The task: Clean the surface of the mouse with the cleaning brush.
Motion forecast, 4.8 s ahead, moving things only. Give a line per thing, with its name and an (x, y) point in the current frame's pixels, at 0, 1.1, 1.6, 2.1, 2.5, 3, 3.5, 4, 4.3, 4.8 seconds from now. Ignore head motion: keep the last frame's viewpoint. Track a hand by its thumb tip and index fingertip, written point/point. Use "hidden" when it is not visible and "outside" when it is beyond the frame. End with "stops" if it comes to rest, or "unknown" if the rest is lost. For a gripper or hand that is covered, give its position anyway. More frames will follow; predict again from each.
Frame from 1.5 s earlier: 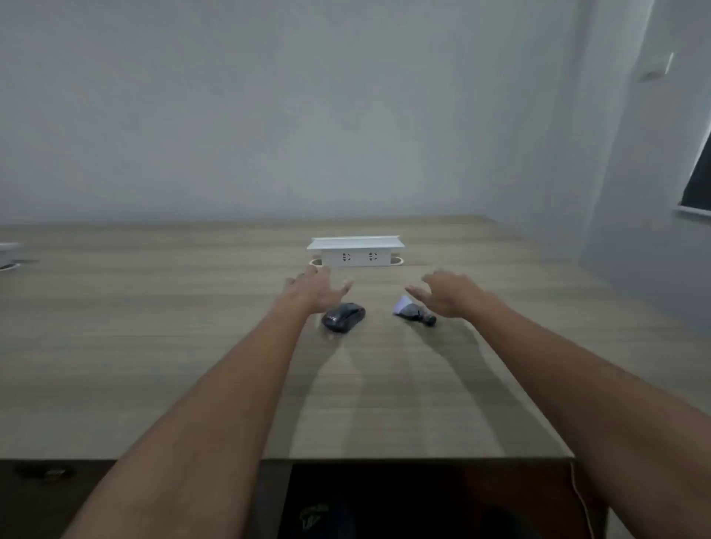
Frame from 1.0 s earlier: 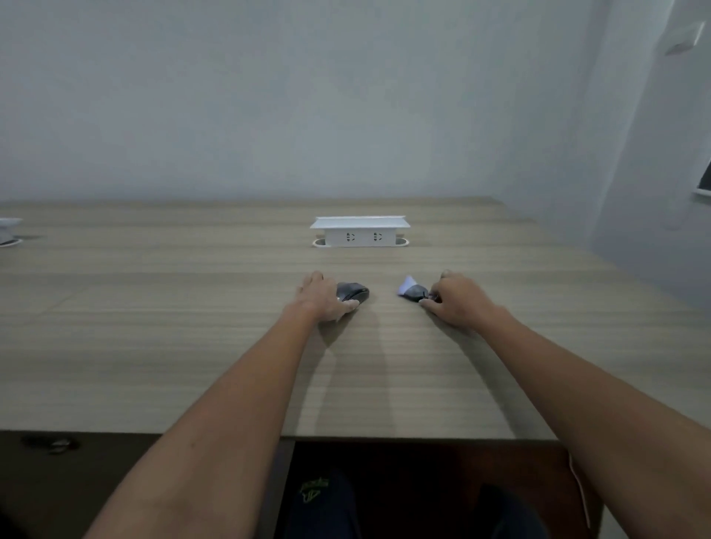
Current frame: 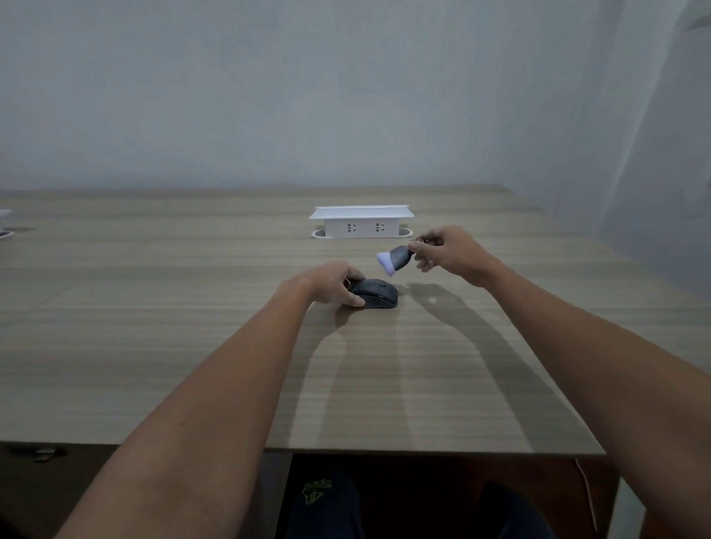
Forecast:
cleaning brush with pale bristles: (401, 257) (398, 260) (406, 271) (395, 270) (411, 274) (401, 273) (391, 268) (406, 270) (404, 269) (414, 274)
right hand: (412, 246)/(412, 250) (402, 249)/(406, 258) (408, 257)/(410, 265) (402, 256)/(405, 262) (412, 262)/(415, 267) (407, 264)/(411, 269) (398, 259)/(401, 266) (408, 261)/(412, 269) stops

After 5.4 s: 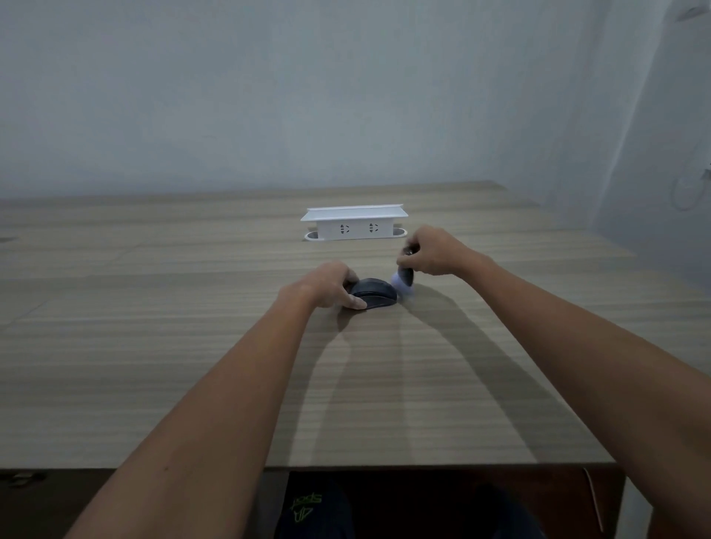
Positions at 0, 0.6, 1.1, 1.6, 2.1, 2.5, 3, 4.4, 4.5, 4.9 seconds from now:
cleaning brush with pale bristles: (405, 272) (406, 272) (390, 270) (405, 271) (377, 266) (393, 261) (387, 265) (399, 282) (415, 283) (406, 282)
left hand: (365, 304)/(360, 298) (364, 305)/(359, 296) (364, 304)/(356, 297) (370, 304)/(357, 299) (367, 305)/(363, 293) (367, 305)/(363, 293) (368, 305)/(362, 295) (371, 286)/(364, 294) stops
right hand: (403, 259)/(408, 267) (404, 260)/(412, 269) (394, 259)/(400, 269) (405, 261)/(407, 269) (376, 252)/(389, 260) (383, 251)/(393, 259) (381, 255)/(387, 260) (402, 273)/(404, 278) (414, 275)/(414, 280) (404, 270)/(405, 278)

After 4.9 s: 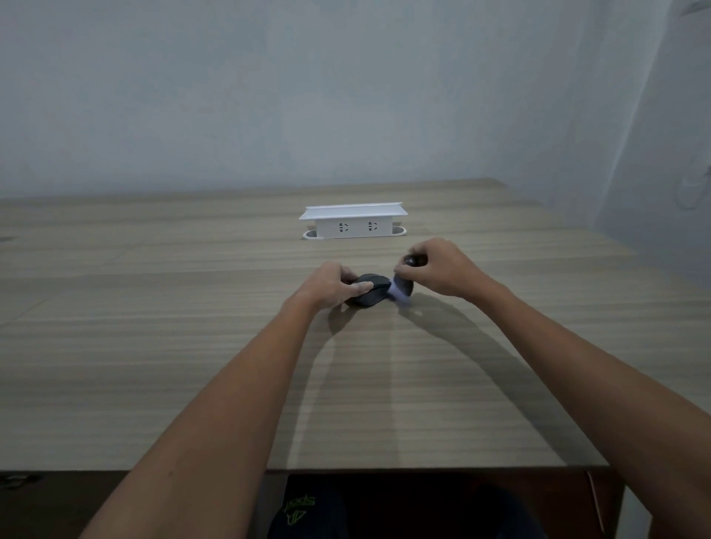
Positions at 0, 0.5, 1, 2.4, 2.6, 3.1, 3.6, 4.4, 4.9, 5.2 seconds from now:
cleaning brush with pale bristles: (404, 281) (415, 277) (401, 279) (387, 290) (392, 283) (404, 279) (384, 286) (394, 283) (404, 275) (397, 269)
left hand: (370, 284)/(364, 290) (371, 284)/(366, 290) (369, 285)/(364, 290) (368, 281)/(366, 288) (368, 280)/(365, 287) (370, 282)/(365, 286) (369, 281)/(364, 285) (369, 282)/(363, 288) (368, 264)/(359, 293) (365, 277)/(358, 291)
right hand: (403, 269)/(404, 277) (411, 266)/(417, 274) (401, 268)/(406, 276) (387, 279)/(393, 285) (390, 271)/(401, 278) (401, 265)/(405, 272) (386, 273)/(386, 279) (396, 273)/(397, 277) (407, 262)/(404, 265) (398, 259)/(396, 261)

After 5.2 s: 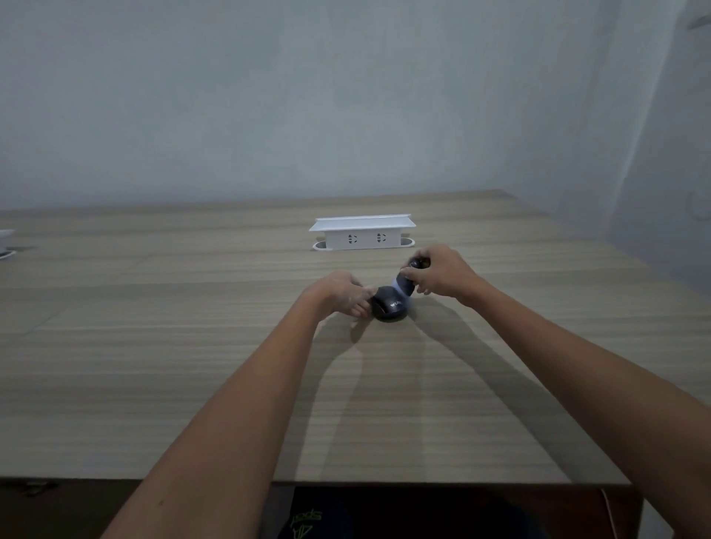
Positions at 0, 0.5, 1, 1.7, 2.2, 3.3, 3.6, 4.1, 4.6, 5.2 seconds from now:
cleaning brush with pale bristles: (407, 281) (404, 280) (410, 278) (415, 290) (412, 294) (424, 287) (424, 288) (425, 300) (415, 302) (419, 300)
left hand: (375, 288)/(368, 302) (374, 322)/(378, 286) (377, 319)/(382, 288) (376, 316)/(382, 288) (376, 318)/(383, 290) (375, 322)/(375, 292) (391, 311)/(382, 286) (387, 297)/(385, 294) (387, 297)/(392, 290) (387, 297)/(391, 291)
right hand: (408, 271)/(405, 273) (408, 265)/(412, 276) (413, 267)/(414, 275) (418, 278)/(420, 283) (421, 287)/(421, 288) (429, 281)/(428, 282) (429, 281)/(426, 282) (428, 294)/(425, 295) (421, 295)/(421, 298) (422, 293)/(420, 298)

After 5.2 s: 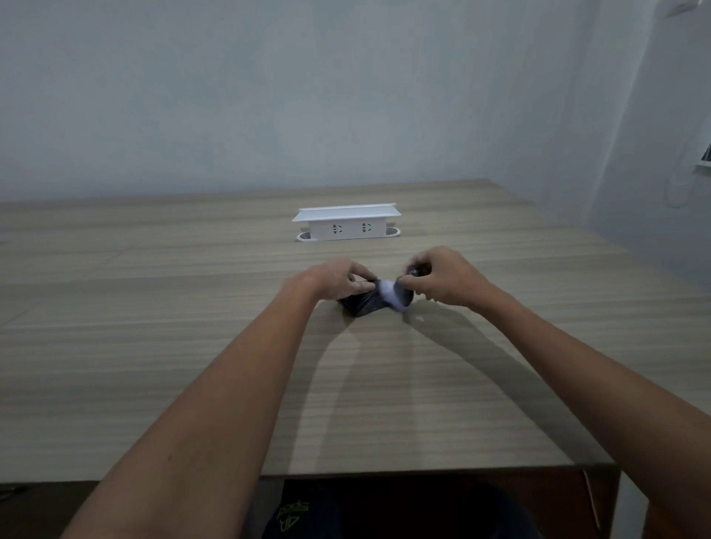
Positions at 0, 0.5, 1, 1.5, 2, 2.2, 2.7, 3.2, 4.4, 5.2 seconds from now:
cleaning brush with pale bristles: (403, 289) (393, 292) (394, 295) (410, 284) (386, 299) (398, 290) (387, 299) (401, 284) (407, 285) (405, 280)
right hand: (406, 281)/(404, 286) (399, 283)/(399, 287) (396, 287)/(397, 291) (409, 275)/(404, 281) (386, 285)/(394, 294) (396, 276)/(400, 283) (386, 285)/(392, 293) (402, 272)/(401, 280) (407, 271)/(408, 278) (410, 264)/(409, 273)

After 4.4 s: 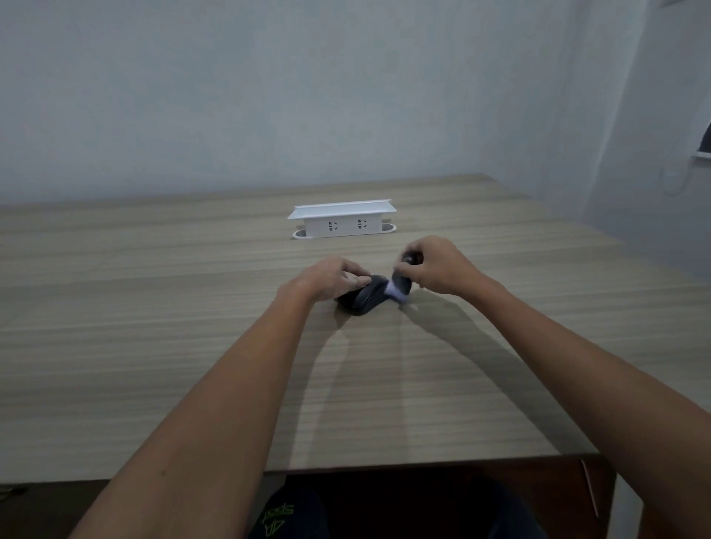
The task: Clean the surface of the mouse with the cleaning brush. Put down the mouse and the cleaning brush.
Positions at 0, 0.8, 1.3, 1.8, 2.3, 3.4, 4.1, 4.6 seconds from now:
black computer mouse: (363, 296) (370, 294) (371, 295) (373, 299) (374, 298) (369, 298) (347, 288) (343, 287)
left hand: (369, 279)/(372, 277) (361, 275)/(364, 280) (353, 315)/(374, 276) (359, 315)/(364, 283) (361, 312)/(365, 281) (357, 311)/(356, 280) (347, 298)/(335, 284) (347, 287)/(331, 280)
right hand: (401, 266)/(402, 273) (404, 259)/(404, 268) (407, 255)/(404, 264) (406, 276)/(406, 283) (403, 270)/(404, 276) (407, 272)/(406, 278) (418, 272)/(413, 283) (418, 277)/(420, 288)

